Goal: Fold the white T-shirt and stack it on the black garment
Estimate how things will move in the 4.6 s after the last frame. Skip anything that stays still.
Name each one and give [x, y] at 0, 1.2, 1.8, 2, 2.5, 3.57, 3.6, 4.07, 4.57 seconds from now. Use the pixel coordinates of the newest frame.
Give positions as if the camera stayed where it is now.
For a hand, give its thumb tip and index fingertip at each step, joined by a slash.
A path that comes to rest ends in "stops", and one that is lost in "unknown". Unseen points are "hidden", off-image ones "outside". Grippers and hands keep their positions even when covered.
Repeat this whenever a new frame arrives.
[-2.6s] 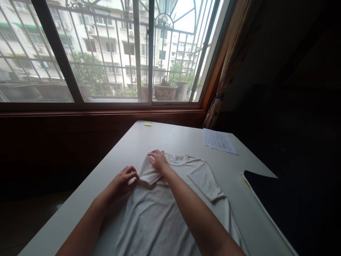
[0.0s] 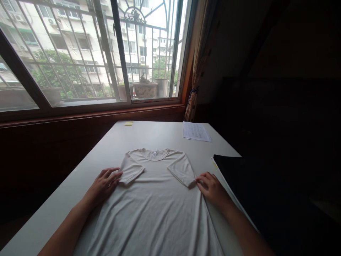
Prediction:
white T-shirt: [155, 208] [155, 207] [154, 199] [154, 198] hidden [131, 198] [131, 199] [131, 199] [134, 200]
left hand: [118, 180]/[123, 174] [140, 162]/[137, 154] [137, 159]/[134, 152] [136, 159]/[133, 151] unknown
right hand: [200, 183]/[196, 181] [172, 162]/[178, 154] [170, 157]/[175, 150] unknown

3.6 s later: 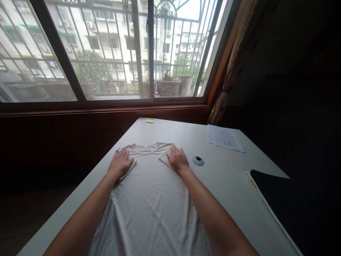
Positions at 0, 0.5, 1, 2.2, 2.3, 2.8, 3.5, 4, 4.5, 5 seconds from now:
white T-shirt: [150, 198] [152, 199] [156, 201] [177, 199] [176, 197] [170, 191] [172, 193] [168, 193] [169, 203] [175, 203]
left hand: [132, 159]/[128, 151] [132, 159]/[128, 151] [132, 159]/[127, 151] [170, 157]/[170, 150] [168, 155]/[167, 148] [154, 150]/[151, 144] [135, 159]/[137, 152] [115, 184]/[120, 172] [111, 209]/[113, 189] [110, 246]/[122, 227]
right hand: [168, 154]/[170, 148] [162, 232]/[162, 203] outside/[197, 223] outside/[239, 232] [230, 251]/[236, 224] [217, 199]/[214, 181] [217, 196]/[214, 179] outside/[189, 224] outside/[218, 226] outside

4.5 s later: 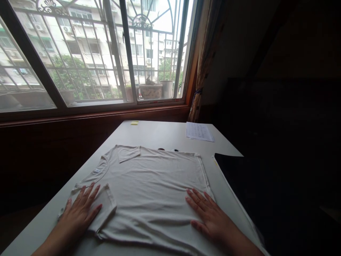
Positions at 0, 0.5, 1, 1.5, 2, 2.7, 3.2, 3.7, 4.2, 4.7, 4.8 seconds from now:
white T-shirt: [149, 189] [152, 187] [152, 190] [149, 200] stops
left hand: [96, 204]/[98, 186] [95, 231]/[106, 213] [65, 229]/[74, 218] [71, 244]/[76, 237] [96, 221]/[96, 218] [91, 220]/[90, 223] [93, 219]/[99, 207] [108, 206]/[113, 195] [106, 215]/[113, 201] [110, 227]/[114, 203] [113, 226]/[117, 203]
right hand: [193, 223]/[187, 198] [184, 251]/[173, 228] [207, 249]/[201, 253] [217, 240]/[214, 245] [127, 240]/[130, 226] [118, 236]/[119, 235] [129, 229]/[126, 220] outside outside outside outside

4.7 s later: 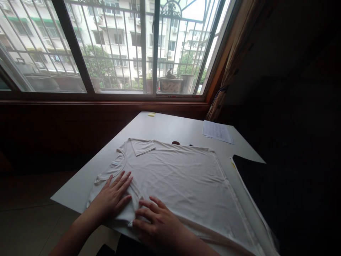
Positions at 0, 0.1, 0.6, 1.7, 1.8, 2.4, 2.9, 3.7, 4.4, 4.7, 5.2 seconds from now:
left hand: [129, 196]/[134, 178] [131, 196]/[136, 179] [133, 196]/[138, 179] [151, 148]/[152, 142] [151, 148]/[152, 142] [150, 148]/[150, 141] [149, 147]/[149, 141] stops
right hand: [139, 240]/[133, 225] [140, 241]/[133, 222] [158, 246]/[149, 220] [203, 200]/[197, 187] [194, 178]/[189, 170] [162, 151]/[163, 145] [165, 152]/[166, 146] [196, 157]/[196, 151] [212, 157]/[214, 153] [212, 157]/[215, 153] unknown

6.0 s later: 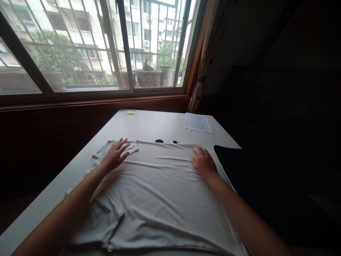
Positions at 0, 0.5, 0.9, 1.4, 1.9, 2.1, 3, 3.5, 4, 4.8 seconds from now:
left hand: [128, 153]/[132, 145] [131, 246]/[137, 247] [121, 251]/[129, 255] outside [126, 254]/outside [126, 254]/outside [125, 252]/outside [127, 252]/outside outside [168, 235]/[179, 212]
right hand: [194, 158]/[191, 150] [231, 247]/[232, 251] outside [249, 251]/[242, 246] [245, 242]/[237, 229] [243, 240]/[237, 230] [228, 219]/[223, 200] [229, 213]/[223, 199] [233, 208]/[230, 196] [221, 196]/[217, 187]

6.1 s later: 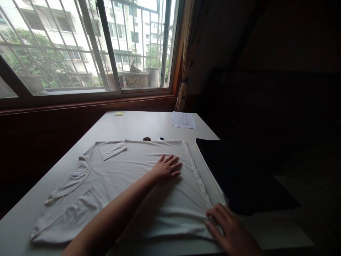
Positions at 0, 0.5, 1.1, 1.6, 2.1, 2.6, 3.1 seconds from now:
left hand: [180, 175]/[182, 164] [174, 171]/[176, 160] [153, 152]/[152, 144] [152, 151]/[151, 143] unknown
right hand: [207, 220]/[206, 217] [184, 175]/[184, 165] [183, 181]/[185, 167] [168, 163]/[172, 153] [173, 149]/[177, 143] [177, 149]/[181, 142] [175, 147]/[179, 140]

